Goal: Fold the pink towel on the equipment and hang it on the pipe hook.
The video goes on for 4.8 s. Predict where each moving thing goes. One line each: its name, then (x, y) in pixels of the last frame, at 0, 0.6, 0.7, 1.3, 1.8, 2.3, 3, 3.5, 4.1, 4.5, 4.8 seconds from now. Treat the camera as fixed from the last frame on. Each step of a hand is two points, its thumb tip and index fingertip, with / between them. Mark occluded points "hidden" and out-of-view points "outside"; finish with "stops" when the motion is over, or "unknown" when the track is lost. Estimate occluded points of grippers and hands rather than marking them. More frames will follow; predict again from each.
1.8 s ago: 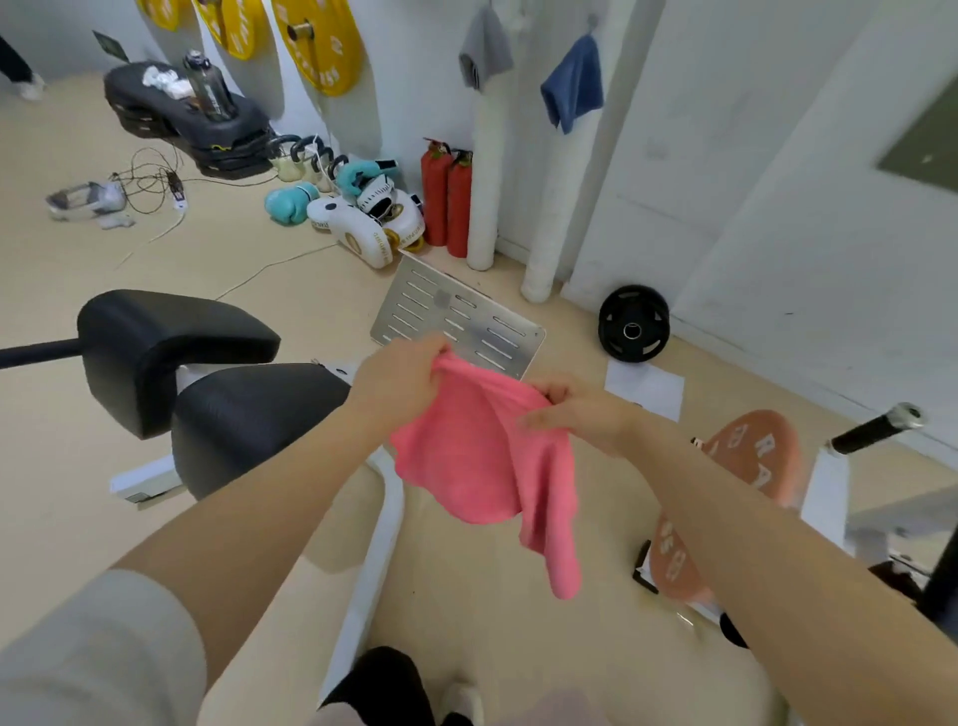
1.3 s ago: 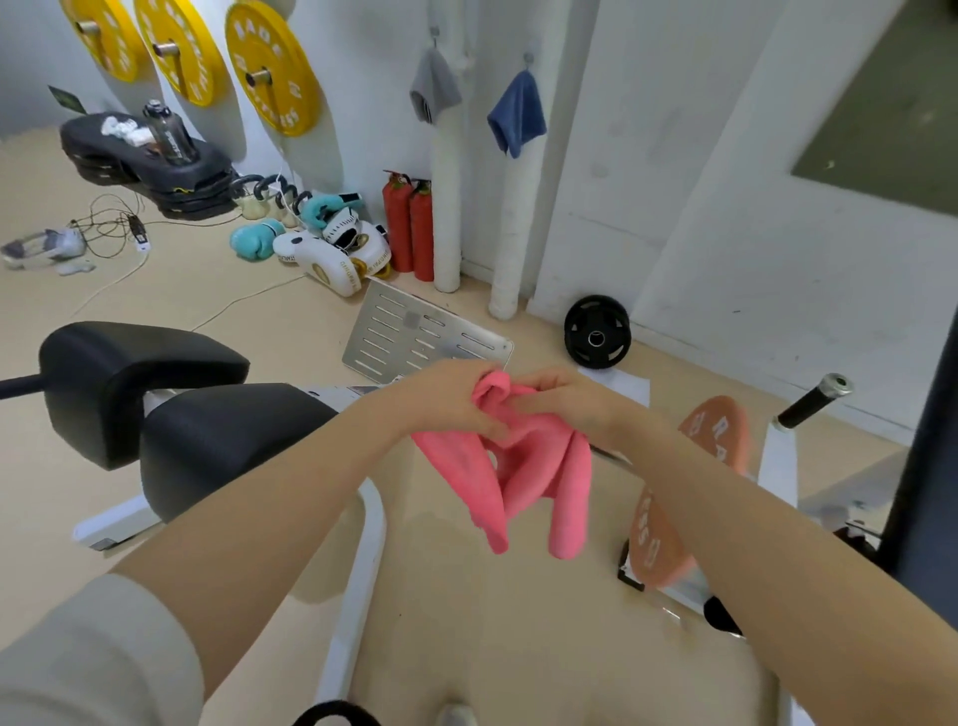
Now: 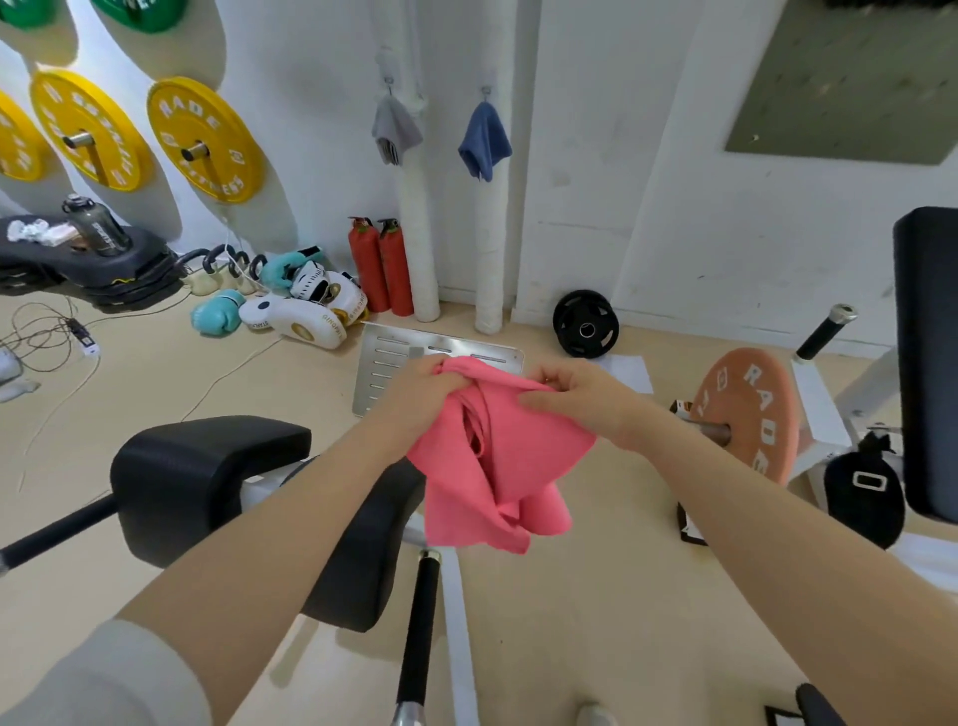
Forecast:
pink towel: (494, 449) (481, 489) (482, 498) (490, 424) (490, 485) (445, 480) (460, 511) (478, 423) (526, 421) (525, 408) (503, 395)
left hand: (467, 370)/(477, 374) (482, 419)/(493, 395) (471, 390)/(473, 385) (456, 347)/(475, 345) (458, 354)/(484, 350) (435, 368)/(457, 378) (380, 312)/(394, 319) (447, 338)/(452, 356) (450, 329)/(470, 330) (419, 344)/(440, 342) (402, 348)/(416, 355)
right hand: (515, 399)/(518, 399) (464, 411)/(464, 415) (478, 408)/(484, 417) (515, 388)/(492, 354) (474, 362)/(480, 370) (426, 385)/(448, 394) (461, 476)/(472, 477) (551, 423)/(580, 413) (657, 384)/(639, 382) (630, 358)/(619, 355) (626, 355)/(613, 352)

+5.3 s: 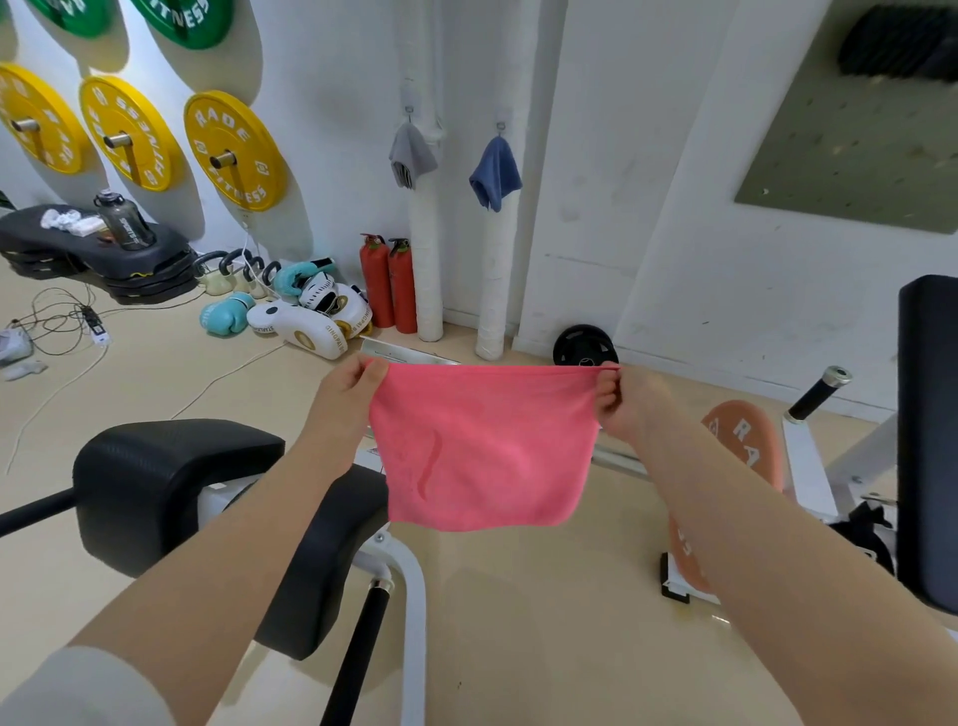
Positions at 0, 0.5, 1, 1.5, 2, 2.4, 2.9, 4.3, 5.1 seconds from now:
pink towel: (484, 443) (494, 403) (589, 439) (627, 447) (676, 483) (690, 484) (674, 472) (601, 267) (586, 225)
left hand: (380, 357)/(393, 373) (407, 307)/(419, 314) (470, 341)/(474, 355) (544, 342)/(545, 351) (675, 361)/(695, 376) (665, 352)/(690, 370) (662, 357)/(682, 359) (557, 205)/(571, 208) (571, 200)/(574, 202)
right hand: (612, 384)/(608, 369) (621, 359)/(614, 365) (648, 385)/(637, 371) (711, 408)/(689, 410) (684, 378)/(690, 386) (671, 374)/(699, 390) (692, 363)/(759, 387) (636, 232)/(619, 236) (618, 192)/(602, 204)

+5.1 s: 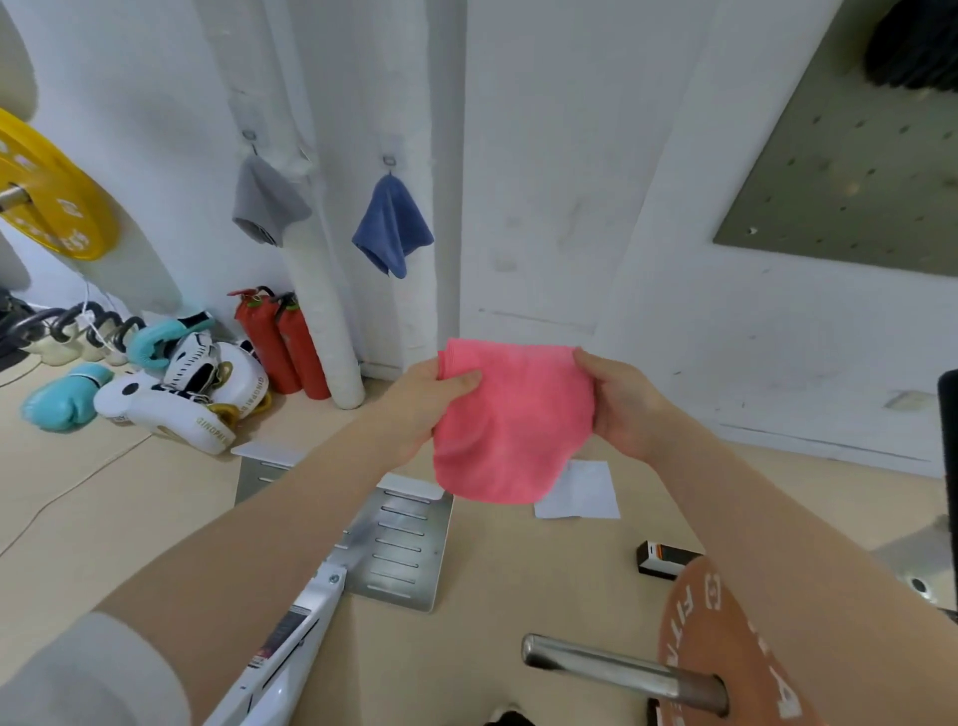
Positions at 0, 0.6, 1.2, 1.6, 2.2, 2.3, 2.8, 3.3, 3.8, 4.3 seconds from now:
pink towel: (512, 416) (500, 342) (536, 314) (507, 306) (513, 324) (519, 321) (464, 247) (391, 184) outside outside
left hand: (481, 377)/(489, 369) (470, 300)/(471, 295) (475, 251)/(493, 255) (474, 260)/(475, 251) (485, 265)/(483, 257) (488, 257)/(487, 246) (450, 268)/(415, 203) (382, 133)/(381, 85) outside outside
right hand: (566, 351)/(540, 363) (557, 330)/(549, 313) (572, 254)/(550, 269) (553, 282)/(560, 288) (564, 257)/(541, 266) (575, 239)/(535, 262) (492, 201)/(486, 189) (398, 144)/(379, 135) outside outside

